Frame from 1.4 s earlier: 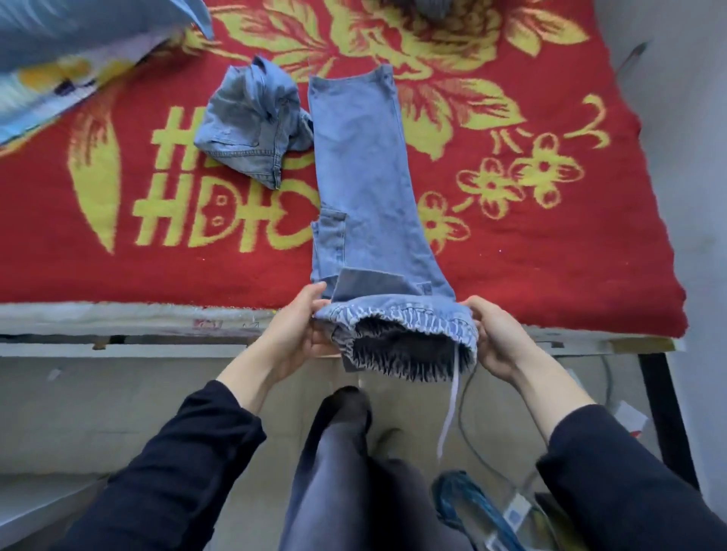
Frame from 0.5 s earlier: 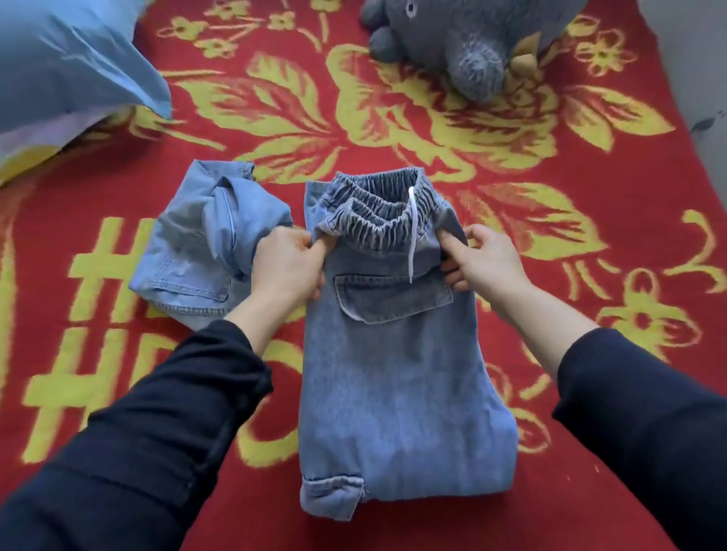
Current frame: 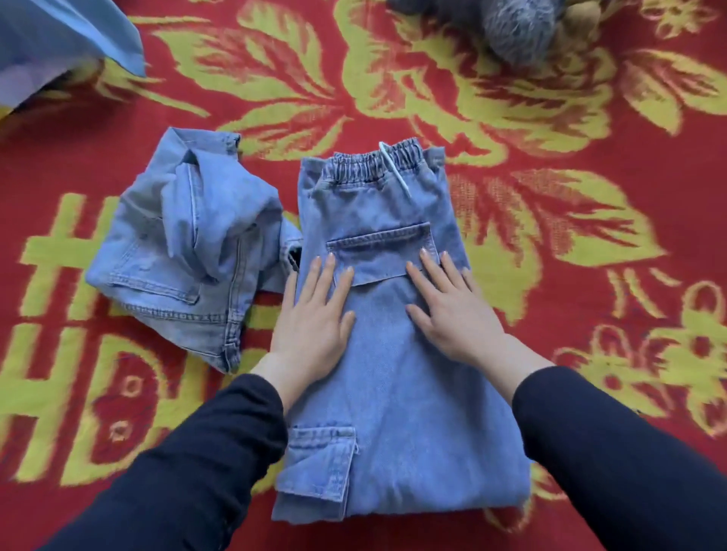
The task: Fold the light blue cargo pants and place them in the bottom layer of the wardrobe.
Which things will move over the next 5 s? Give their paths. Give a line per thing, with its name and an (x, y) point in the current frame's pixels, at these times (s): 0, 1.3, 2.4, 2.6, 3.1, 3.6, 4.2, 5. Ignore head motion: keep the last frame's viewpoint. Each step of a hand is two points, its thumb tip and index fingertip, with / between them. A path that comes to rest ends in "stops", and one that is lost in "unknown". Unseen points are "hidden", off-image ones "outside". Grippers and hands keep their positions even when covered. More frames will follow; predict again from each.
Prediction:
light blue cargo pants: (392, 341) (424, 493) (412, 356) (408, 355) (412, 374) outside hidden hidden
left hand: (352, 306)/(347, 264) outside (371, 301)/(356, 261) (378, 297)/(366, 247) (397, 318)/(368, 298) (336, 532)/(349, 482) unknown
right hand: (409, 302)/(410, 261) outside (437, 261)/(443, 262) (417, 290)/(428, 244) (438, 315)/(434, 303) (445, 550)/(460, 496) unknown

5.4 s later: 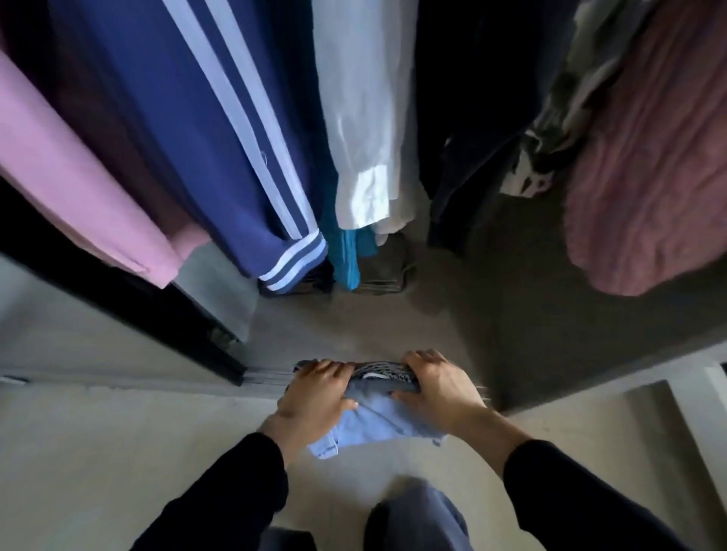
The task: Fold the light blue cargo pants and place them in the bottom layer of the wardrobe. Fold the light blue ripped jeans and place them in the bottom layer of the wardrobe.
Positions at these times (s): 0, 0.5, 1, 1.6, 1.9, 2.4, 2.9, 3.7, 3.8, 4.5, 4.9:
light blue cargo pants: (375, 409) (300, 311) (296, 329) (291, 323) (282, 329) (282, 329) (282, 329) hidden hidden hidden hidden
left hand: (350, 430)/(349, 389) (273, 337)/(278, 307) (277, 364)/(284, 346) (274, 357)/(281, 329) (266, 361)/(270, 338) (286, 434)/(308, 402) unknown
right hand: (393, 386)/(403, 367) (317, 325)/(320, 311) (327, 375)/(314, 359) (306, 361)/(306, 341) (303, 353)/(309, 335) (355, 500)/(392, 437) unknown

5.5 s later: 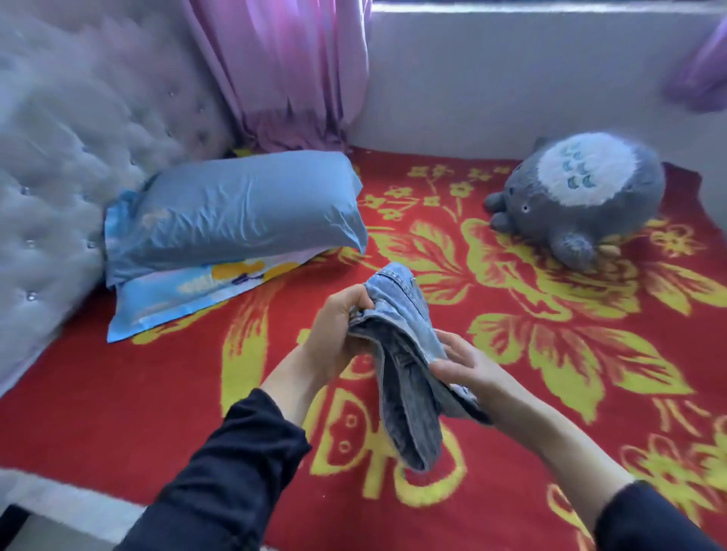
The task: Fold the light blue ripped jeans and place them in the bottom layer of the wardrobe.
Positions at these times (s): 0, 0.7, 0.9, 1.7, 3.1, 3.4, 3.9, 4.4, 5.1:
light blue ripped jeans: (403, 352) (535, 299) (571, 264) (689, 212) (602, 41) (499, 284) (474, 401) (459, 419) (459, 419)
left hand: (370, 311)/(372, 311) outside/(619, 13) outside (378, 133)/(388, 146) outside (400, 241)/(428, 239) (352, 498)/(359, 508) outside outside/(411, 548)
right hand: (422, 370)/(409, 335) outside outside unknown

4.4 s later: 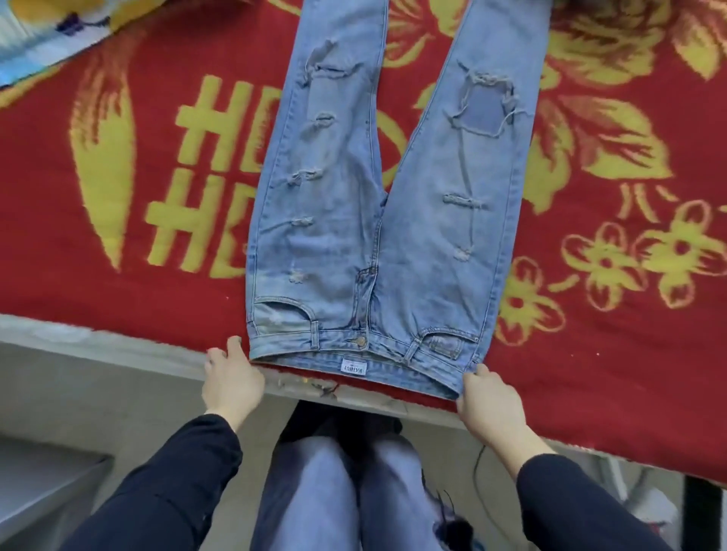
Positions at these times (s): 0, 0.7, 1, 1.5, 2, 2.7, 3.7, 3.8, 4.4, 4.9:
light blue ripped jeans: (381, 210) (384, 212) (386, 214) (381, 218) (385, 213) (323, 206) (348, 168) (351, 160) (356, 119) (350, 116)
left hand: (246, 370)/(239, 345) (298, 355)/(320, 336) (358, 338)/(354, 325) (497, 353)/(463, 296) (487, 326)/(462, 312) (291, 273)/(287, 270) (311, 127)/(307, 120) (323, 117)/(317, 98) (312, 79)/(305, 50) (299, 75)/(304, 54)
right hand: (464, 388)/(465, 382) (409, 375)/(403, 362) (444, 307)/(438, 308) (506, 244)/(512, 246) (489, 229)/(483, 218) (328, 160)/(313, 140) (381, 80)/(390, 86) (401, 66)/(401, 79) outside outside

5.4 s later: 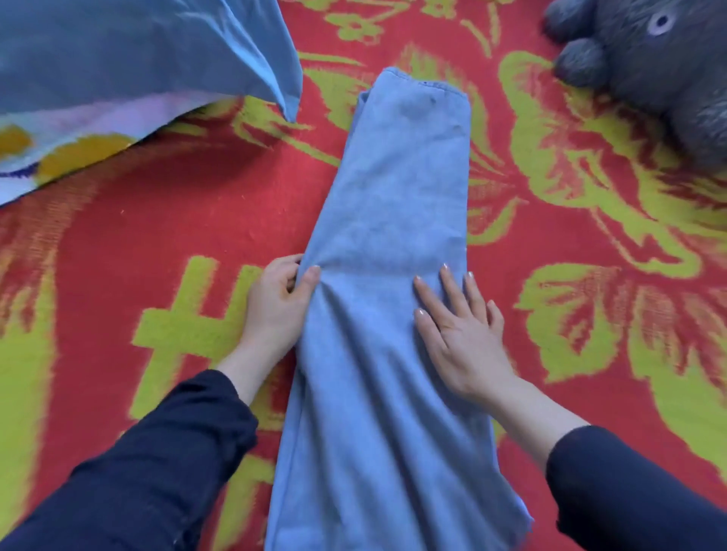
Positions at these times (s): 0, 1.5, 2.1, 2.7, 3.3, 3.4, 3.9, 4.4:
light blue ripped jeans: (389, 329) outside outside outside (429, 485) (428, 448) (412, 377) (407, 357)
left hand: (323, 267)/(323, 271) outside outside outside (360, 306)/(340, 338) (366, 262)/(340, 288) (367, 288)/(350, 235) (383, 542)/(380, 458)
right hand: (420, 310)/(416, 275) outside outside outside (513, 341)/(518, 350) (509, 298)/(517, 311) (437, 297)/(448, 247) (445, 550)/(438, 463)

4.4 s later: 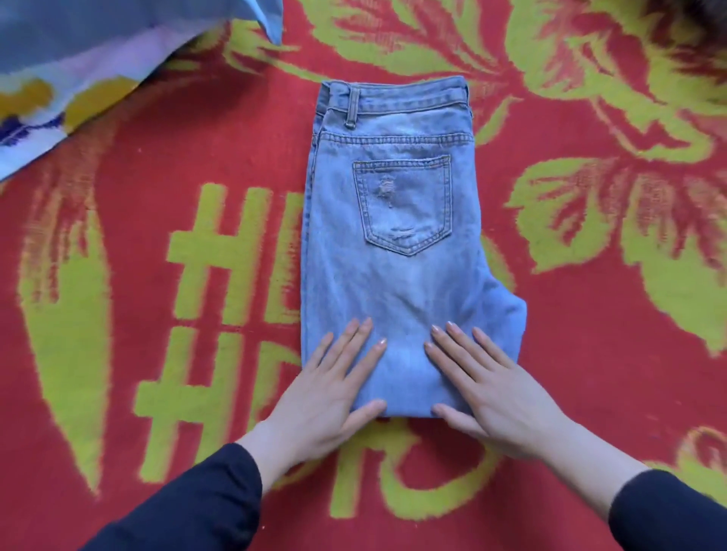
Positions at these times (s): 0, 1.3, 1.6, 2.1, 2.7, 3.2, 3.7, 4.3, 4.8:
light blue ripped jeans: (400, 256) (429, 389) (416, 361) (412, 369) outside hidden hidden outside outside
left hand: (383, 399)/(380, 341) (356, 355)/(350, 347) (354, 291)/(339, 288) (371, 310)/(368, 265) outside unknown
right hand: (435, 405)/(431, 344) (490, 355)/(511, 363) (471, 281)/(480, 289) (455, 326)/(464, 295) outside/(438, 456) outside unknown

